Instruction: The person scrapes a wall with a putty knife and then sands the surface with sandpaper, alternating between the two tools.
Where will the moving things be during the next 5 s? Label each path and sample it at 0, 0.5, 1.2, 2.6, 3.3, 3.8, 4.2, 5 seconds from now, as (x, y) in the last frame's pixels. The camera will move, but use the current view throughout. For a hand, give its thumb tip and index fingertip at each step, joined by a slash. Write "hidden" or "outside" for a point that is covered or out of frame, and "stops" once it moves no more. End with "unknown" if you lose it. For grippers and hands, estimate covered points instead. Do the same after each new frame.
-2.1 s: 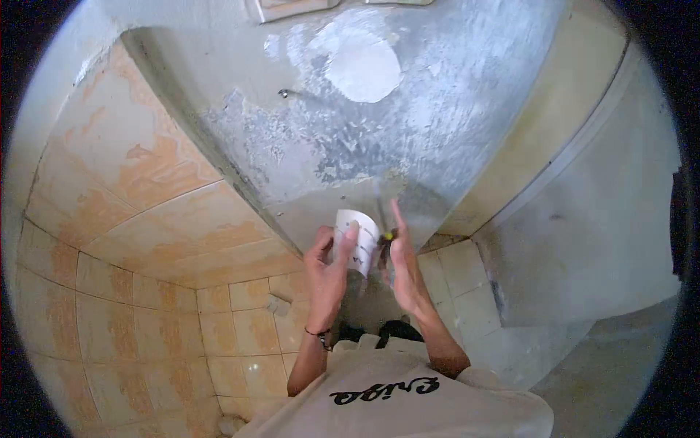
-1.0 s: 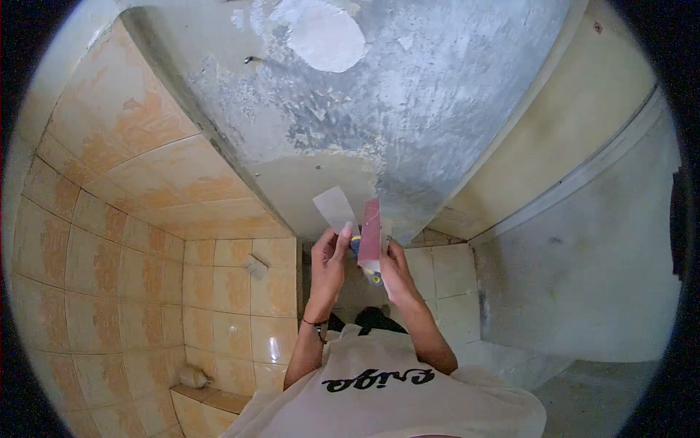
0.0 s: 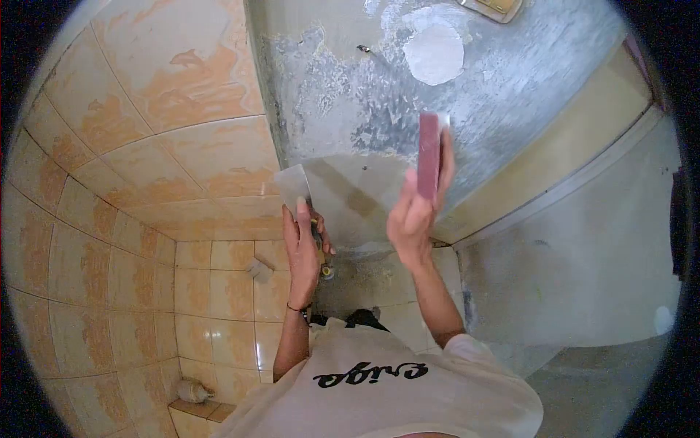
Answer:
putty knife with yellow and grey handle: (310, 219) (327, 206) (320, 201) (324, 201) (323, 201) (319, 202) (322, 202) (327, 217)
maroon sandpaper sheet with white back: (431, 154) (424, 123) (399, 67) (399, 78) (399, 68) (397, 77) (401, 69) (405, 57)
left hand: (306, 205)/(311, 209) (333, 206)/(325, 194) (327, 203)/(324, 196) (332, 203)/(328, 198) (331, 202)/(326, 195) (327, 203)/(319, 196) (331, 203)/(322, 194) (339, 217)/(337, 214)
right hand: (410, 171)/(421, 136) (393, 141)/(417, 109) (415, 102)/(405, 58) (427, 89)/(392, 62) (433, 80)/(404, 45) (425, 84)/(390, 55) (439, 74)/(396, 51) (434, 82)/(408, 45)

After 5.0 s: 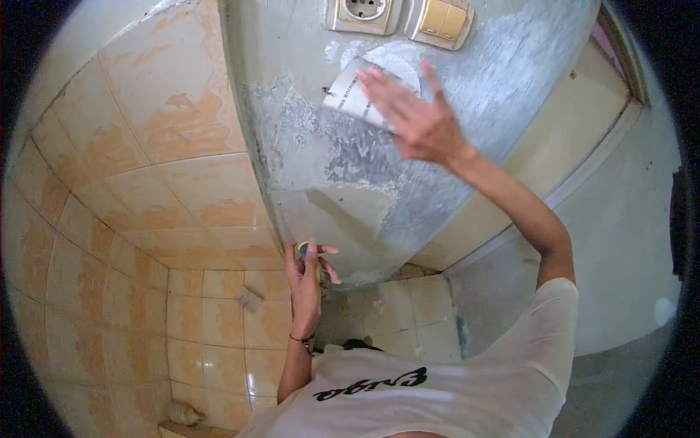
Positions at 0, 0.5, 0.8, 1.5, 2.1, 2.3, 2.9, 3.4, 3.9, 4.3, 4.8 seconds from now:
putty knife with yellow and grey handle: (303, 243) (302, 247) (296, 251) (279, 252) (286, 252) (285, 252) (283, 253) (285, 251) (337, 245) (368, 245) (377, 245)
maroon sandpaper sheet with white back: (364, 95) (365, 89) (353, 118) (347, 131) (346, 137) (345, 139) (349, 136) (377, 149) (437, 143) (463, 149) (438, 162)
left hand: (314, 243)/(313, 241) (312, 247)/(309, 243) (304, 251)/(301, 247) (287, 252)/(287, 248) (296, 252)/(291, 246) (295, 252)/(291, 245) (292, 252)/(286, 244) (292, 251)/(293, 250) (346, 247)/(340, 243) (381, 245)/(370, 239) (389, 243)/(376, 240)
right hand: (393, 115)/(366, 84) (390, 116)/(360, 85) (384, 134)/(355, 104) (379, 149)/(349, 120) unknown

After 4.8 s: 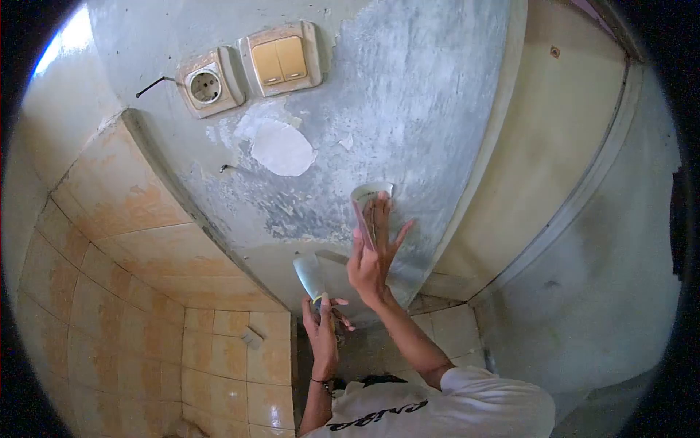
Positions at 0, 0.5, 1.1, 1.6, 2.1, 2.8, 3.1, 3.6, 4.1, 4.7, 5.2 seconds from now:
putty knife with yellow and grey handle: (318, 299) (286, 285) (276, 284) (303, 288) (317, 289) (242, 287) (247, 288) stops
maroon sandpaper sheet with white back: (371, 208) (351, 202) (352, 207) (370, 207) (360, 217) (291, 217) (271, 194) (253, 176) (233, 157) (236, 157) (229, 169)
left hand: (326, 298)/(322, 293) (291, 287)/(292, 282) (282, 287)/(285, 284) (308, 291)/(310, 290) (325, 292)/(322, 287) (245, 291)/(248, 288) (251, 289)/(254, 290) (247, 292)/(250, 288) (249, 290)/(251, 285) (253, 291)/(256, 286) (251, 293)/(255, 291)
right hand: (361, 230)/(364, 202) (332, 221)/(344, 209) (329, 224)/(340, 220) (367, 208)/(369, 204) (339, 223)/(346, 226) (272, 217)/(278, 214) (252, 198)/(255, 199) (237, 180)/(242, 177) (227, 151)/(235, 148) (229, 151)/(239, 153) (220, 158)/(233, 161)

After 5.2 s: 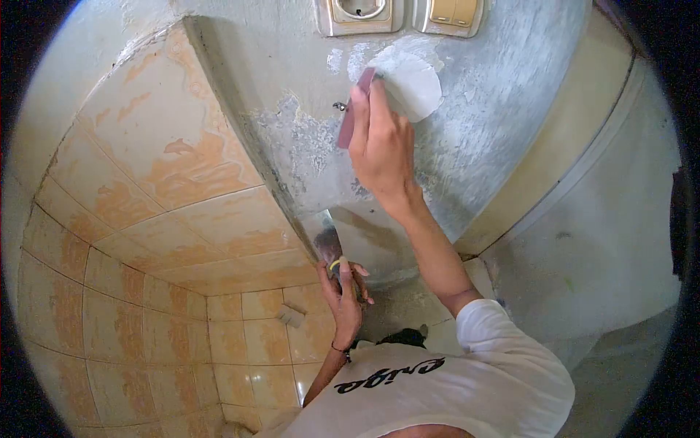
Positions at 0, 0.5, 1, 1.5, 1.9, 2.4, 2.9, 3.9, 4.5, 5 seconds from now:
putty knife with yellow and grey handle: (335, 262) (336, 264) (342, 268) (350, 276) (415, 276) (414, 274) (388, 289) (368, 296) (374, 297) (382, 308)
maroon sandpaper sheet with white back: (360, 106) (367, 97) (377, 129) (407, 193) (457, 232) (449, 271) (425, 289) (385, 287) (393, 279) (385, 269)
left hand: (344, 263)/(340, 260) (346, 265)/(343, 262) (351, 267)/(346, 264) (360, 276)/(356, 273) (426, 275)/(415, 272) (422, 272)/(415, 270) (394, 288)/(388, 287) (372, 296)/(369, 295) (378, 296)/(376, 294) (385, 307)/(384, 307)
right hand: (353, 90)/(359, 97) (369, 84)/(369, 89) (361, 126)/(365, 128) (403, 184)/(403, 189) (459, 225)/(455, 229) (459, 257)/(448, 254) (435, 281)/(424, 276) (387, 294)/(385, 284) (391, 284)/(393, 277) (384, 274)/(380, 268)

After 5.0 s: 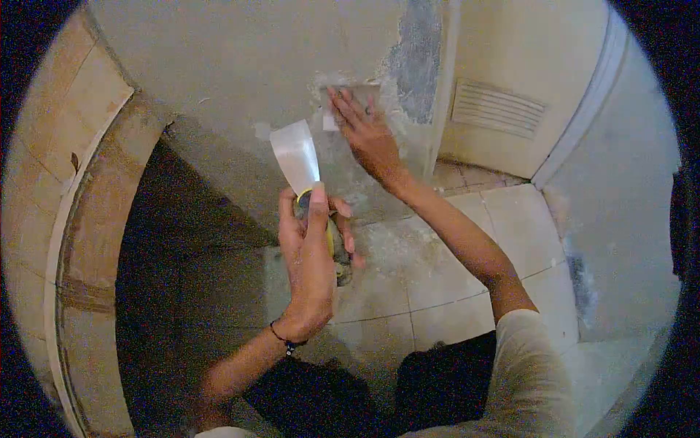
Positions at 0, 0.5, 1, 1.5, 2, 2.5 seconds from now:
putty knife with yellow and grey handle: (311, 195) (309, 206) (337, 208) (345, 211) (349, 216) (344, 218)
left hand: (322, 187)/(327, 192) (318, 203)/(318, 203) (349, 209)/(349, 209) (356, 210)/(355, 206) (360, 217)/(357, 212) (353, 219)/(350, 216)

